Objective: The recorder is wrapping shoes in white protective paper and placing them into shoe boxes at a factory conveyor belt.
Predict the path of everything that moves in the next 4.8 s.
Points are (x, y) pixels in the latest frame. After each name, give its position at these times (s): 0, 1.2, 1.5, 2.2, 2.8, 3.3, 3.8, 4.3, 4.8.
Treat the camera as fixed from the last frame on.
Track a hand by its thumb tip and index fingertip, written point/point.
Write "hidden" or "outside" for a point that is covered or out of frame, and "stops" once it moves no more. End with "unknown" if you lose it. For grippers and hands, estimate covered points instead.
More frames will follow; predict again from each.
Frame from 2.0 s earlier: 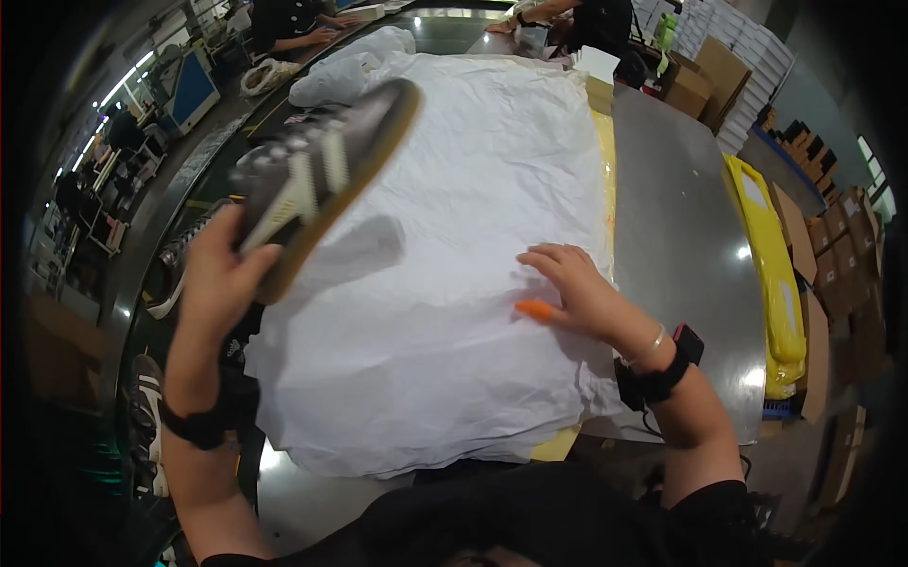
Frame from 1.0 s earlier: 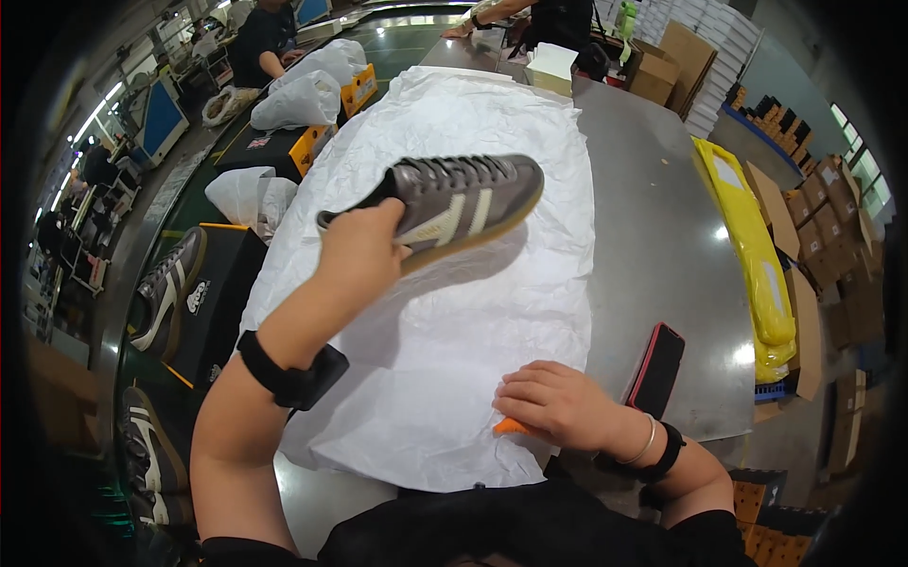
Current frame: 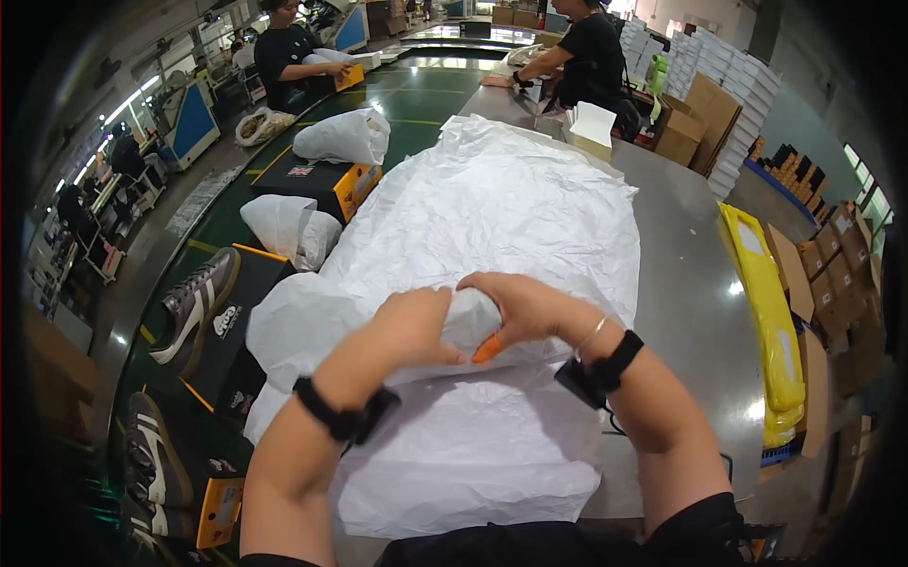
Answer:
grey sneaker with cream stripes: (426, 337) (464, 314) (430, 396) (423, 367) (341, 314) (221, 288) stops
white wrapping paper sheet: (390, 333) (468, 309) (439, 388) (428, 355) (346, 312) (221, 288) stops
grey sneaker with cream stripes: (196, 308) (196, 308) (196, 308) (196, 308) (196, 308) (197, 264) (164, 268) (351, 333) (431, 296)
left hand: (451, 377)/(443, 326) (393, 380)/(403, 301) (368, 435)/(399, 386) (399, 426)/(400, 316) (334, 371)/(324, 285) (194, 286)/(187, 289) (137, 315)/(137, 296) (267, 391)/(272, 367) (371, 322)/(381, 310)
right hand: (484, 358)/(463, 294) (448, 400)/(450, 356) (541, 309)/(520, 308) (411, 263)/(442, 243) (461, 417)/(446, 382) (469, 434)/(465, 411) (515, 509)/(512, 488) (500, 524)/(501, 500) (499, 533)/(500, 515)

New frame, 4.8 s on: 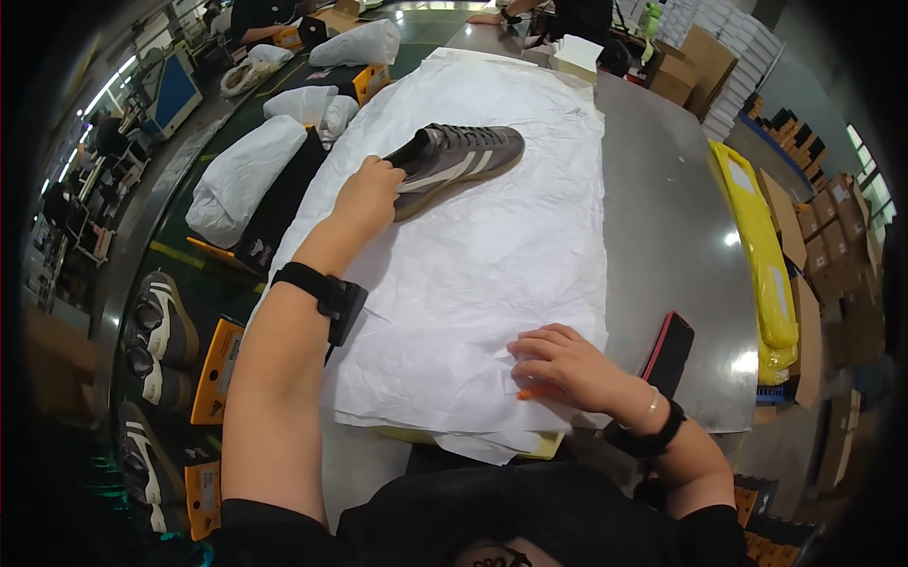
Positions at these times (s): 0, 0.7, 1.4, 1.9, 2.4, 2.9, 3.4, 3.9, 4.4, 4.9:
grey sneaker with cream stripes: (447, 163) (471, 203) (425, 210) (387, 239) (402, 269) (380, 268) (369, 294) (380, 302) (394, 250) (412, 305)
white wrapping paper sheet: (461, 262) (449, 283) (443, 235) (359, 246) (424, 230) (417, 276) (393, 292) (416, 299) (429, 256) (428, 298)
left hand: (388, 196)/(397, 186) (393, 246)/(412, 227) (427, 245)/(425, 210) (324, 241)/(341, 246) (418, 200)/(412, 233) (378, 260)/(375, 242) (345, 338)/(345, 325) (372, 284)/(364, 247) (372, 279)/(376, 219) (342, 351)/(363, 298)
right hand: (524, 398)/(524, 377) (508, 398)/(517, 383) (456, 212)/(431, 141) (449, 256)/(424, 203) (446, 294)/(411, 236) (434, 284)/(399, 235) (425, 293)/(397, 245) (424, 307)/(394, 268) (391, 232)/(399, 198) (540, 234)/(497, 238)

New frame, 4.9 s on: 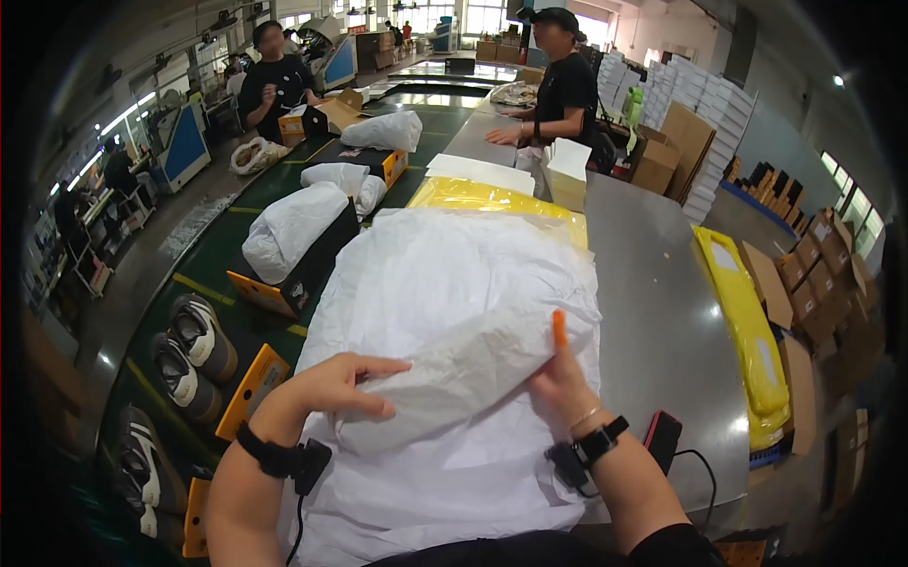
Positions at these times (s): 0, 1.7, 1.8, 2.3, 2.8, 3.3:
grey sneaker with cream stripes: (454, 376) (265, 240) (240, 230) (244, 246) (246, 228) (235, 235)
white wrapping paper sheet: (454, 376) (265, 240) (240, 230) (244, 246) (246, 228) (235, 235)
left hand: (389, 413)/(405, 369) (283, 310)/(246, 256) (260, 285)/(229, 249) (242, 232)/(221, 239) (250, 239)/(224, 223) (252, 319)/(230, 304)
right hand: (555, 318)/(518, 323) (477, 459)/(474, 423) (479, 458)/(476, 422) (484, 459)/(480, 419) (486, 464)/(480, 425) (485, 444)/(480, 412)

